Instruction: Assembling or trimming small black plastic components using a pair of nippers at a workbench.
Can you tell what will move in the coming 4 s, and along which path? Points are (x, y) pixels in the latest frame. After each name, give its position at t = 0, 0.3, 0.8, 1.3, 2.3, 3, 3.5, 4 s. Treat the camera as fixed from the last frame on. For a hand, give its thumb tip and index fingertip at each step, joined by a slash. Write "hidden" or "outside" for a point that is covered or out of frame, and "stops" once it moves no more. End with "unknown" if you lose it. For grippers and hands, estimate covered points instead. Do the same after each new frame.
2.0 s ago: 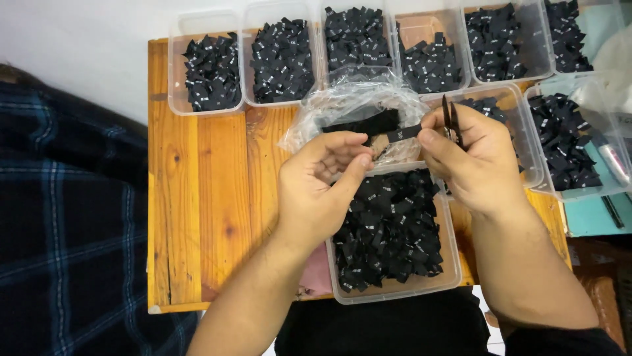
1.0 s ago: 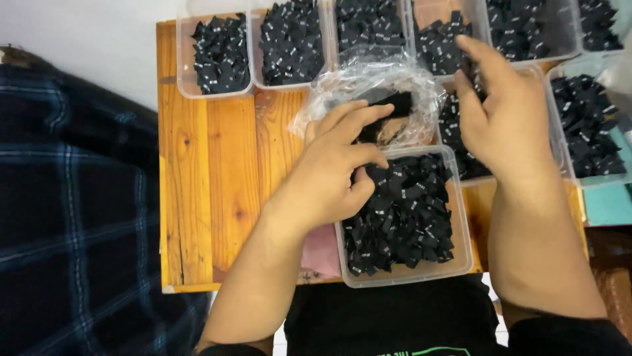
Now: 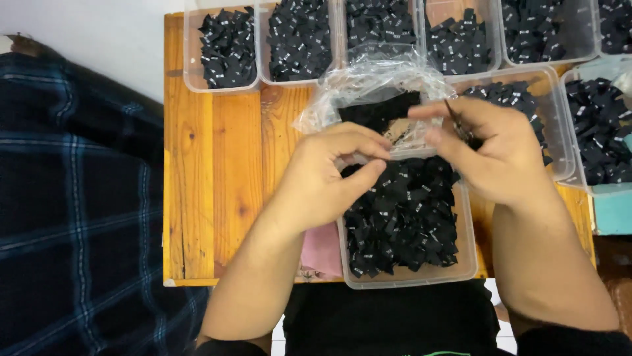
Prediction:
black thread nippers: (462, 127) (439, 143) (445, 133) (443, 133) (440, 130) (414, 139) (411, 151) (412, 151)
small black fabric label: (379, 158) (384, 145) (396, 145) (390, 141) (388, 138) (371, 132) (373, 137) (374, 136)
left hand: (383, 163)/(392, 159) (379, 150)/(384, 151) (378, 166)/(386, 145) (386, 149)/(387, 141) (389, 146)/(388, 134) (370, 138)/(376, 138) (374, 143)/(378, 138) (374, 142)/(378, 140)
right hand: (425, 134)/(416, 115) (406, 155)/(402, 146) (413, 145)/(418, 147) (409, 141)/(411, 143) (405, 137)/(407, 139) (411, 148)/(393, 130) (402, 157)/(394, 144) (401, 155)/(395, 145)

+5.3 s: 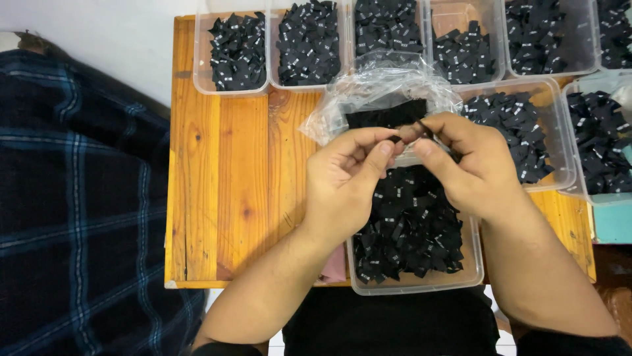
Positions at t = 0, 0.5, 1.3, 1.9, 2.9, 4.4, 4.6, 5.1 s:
black thread nippers: (436, 140) (473, 128) (522, 102) (502, 121) (451, 140) (408, 162) stops
small black fabric label: (394, 139) (425, 144) hidden hidden hidden hidden hidden hidden
small black fabric label: hidden hidden hidden hidden (400, 154) (370, 149) (373, 152) (377, 154)
left hand: (390, 146)/(396, 136) (386, 147)/(390, 126) (391, 204)/(385, 199) (404, 188)/(397, 190) (404, 163)/(399, 134) (371, 150)/(372, 159) (374, 154)/(376, 163) (376, 155)/(380, 162)
right hand: (420, 143)/(408, 136) (440, 137)/(444, 139) (497, 109)/(496, 92) (465, 127)/(458, 114) (409, 153)/(418, 154) (406, 170)/(389, 153) (404, 171)/(392, 156) (401, 172)/(392, 157)

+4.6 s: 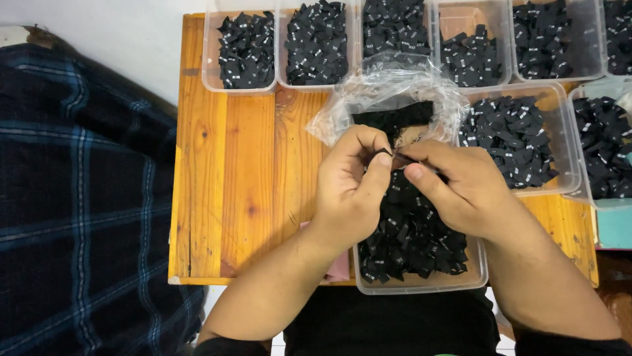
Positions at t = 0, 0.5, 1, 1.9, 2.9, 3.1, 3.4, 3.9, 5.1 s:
black thread nippers: (415, 163) (418, 164) (420, 164) (433, 134) (458, 143) (465, 140) (458, 150) (462, 144) (459, 151)
small black fabric label: (383, 151) (387, 153) (388, 153) (386, 127) (416, 136) (422, 140) (413, 148) (414, 153) (416, 157)
left hand: (384, 154)/(386, 162) (387, 155)/(390, 162) (389, 154)/(393, 159) (384, 139)/(380, 124) (403, 153)/(408, 126) (410, 156)/(416, 131) (416, 159)/(419, 126) (414, 160)/(416, 150) (419, 165)/(421, 150)
right hand: (412, 171)/(400, 157) (409, 172)/(400, 157) (410, 169)/(402, 156) (424, 142)/(416, 112) (425, 148)/(428, 147) (431, 148)/(434, 147) (424, 157)/(428, 156) (429, 151)/(431, 154) (429, 156)/(429, 156)

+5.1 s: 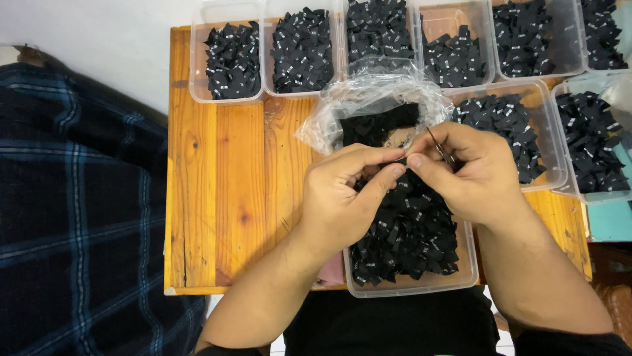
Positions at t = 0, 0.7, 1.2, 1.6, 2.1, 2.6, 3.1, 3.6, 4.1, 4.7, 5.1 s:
black thread nippers: (442, 152) (423, 151) (417, 161) (422, 160) (421, 159) (420, 159) (424, 158) (422, 161) (420, 161) (420, 161) (435, 159)
small black fabric label: (400, 160) (380, 151) (379, 151) (383, 152) (382, 154) (383, 154) (379, 153) (376, 145) (380, 151) (380, 151) (391, 156)
left hand: (402, 168)/(403, 154) (376, 154)/(379, 155) (375, 156)/(378, 150) (384, 161)/(380, 152) (382, 160)/(378, 153) (382, 158)/(382, 153) (375, 156)/(377, 150) (375, 154)/(376, 147) (381, 159)/(380, 149) (380, 157)/(382, 150) (388, 162)/(391, 154)
right hand: (414, 158)/(414, 158) (415, 158)/(412, 133) (405, 170)/(405, 145) (407, 165)/(410, 142) (406, 165)/(408, 142) (406, 165)/(408, 144) (411, 160)/(411, 142) (411, 165)/(408, 146) (409, 165)/(406, 147) (406, 166)/(404, 147) (418, 166)/(420, 144)

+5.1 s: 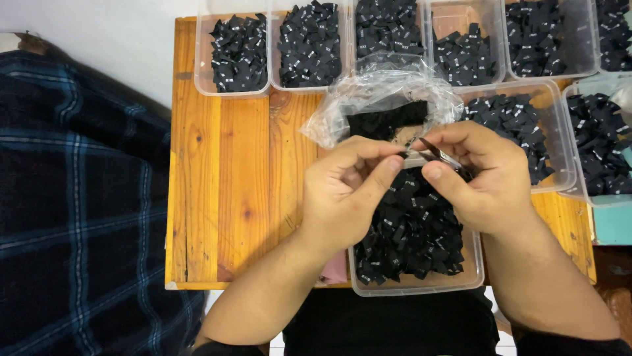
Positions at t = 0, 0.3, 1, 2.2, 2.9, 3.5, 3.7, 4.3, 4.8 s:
black thread nippers: (444, 158) (458, 158) (459, 157) (421, 165) (423, 165) (420, 159) (419, 158) (414, 152) (422, 131)
small black fabric label: (401, 154) (407, 159) (409, 166) (384, 151) (389, 155) (387, 149) (387, 147) (388, 144) (381, 132)
left hand: (398, 161)/(402, 152) (405, 163)/(406, 160) (405, 171)/(408, 173) (381, 154)/(382, 151) (388, 158)/(388, 161) (386, 152)/(387, 153) (387, 151)/(387, 151) (386, 146)/(388, 147) (378, 139)/(379, 130)
right hand: (427, 165)/(429, 142) (415, 163)/(415, 152) (417, 161)/(418, 157) (411, 170)/(408, 156) (410, 170)/(405, 151) (409, 163)/(407, 148) (408, 161)/(406, 146) (408, 154)/(401, 144) (423, 139)/(430, 124)

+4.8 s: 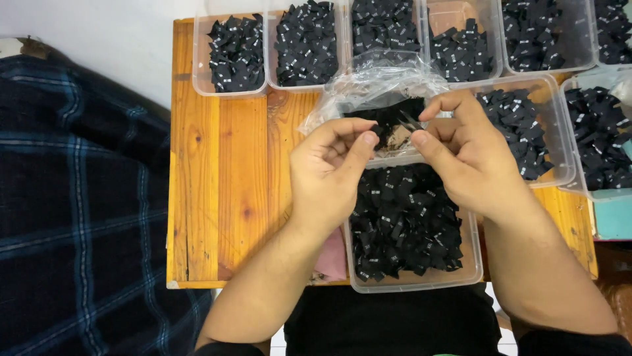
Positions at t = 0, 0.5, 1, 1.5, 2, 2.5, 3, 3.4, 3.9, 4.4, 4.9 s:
black thread nippers: (418, 127) (416, 129) (443, 140) (525, 103) (502, 99) (496, 114) (458, 144) (427, 171) (460, 150) (434, 168) (453, 149)
small black fabric label: (376, 129) (379, 129) (402, 149) hidden hidden hidden hidden hidden hidden hidden hidden
small black fabric label: hidden hidden hidden hidden hidden hidden hidden (397, 171) (407, 147) (400, 153) (400, 148)
left hand: (373, 136)/(373, 127) (374, 139)/(373, 124) (398, 159)/(394, 132) (388, 159)/(398, 155) (371, 188)/(392, 184) (377, 184)/(373, 193) (386, 182)/(381, 188) (390, 174)/(394, 173) (400, 158)/(396, 155) (398, 154)/(402, 133) (399, 155)/(401, 134)
right hand: (418, 135)/(426, 120) (418, 136)/(404, 107) (413, 149)/(415, 151) (491, 91)/(487, 100) (479, 96)/(490, 63) (465, 103)/(472, 74) (424, 148)/(413, 125) (404, 184)/(410, 177) (423, 137)/(436, 143) (395, 158)/(395, 149) (412, 154)/(413, 147)

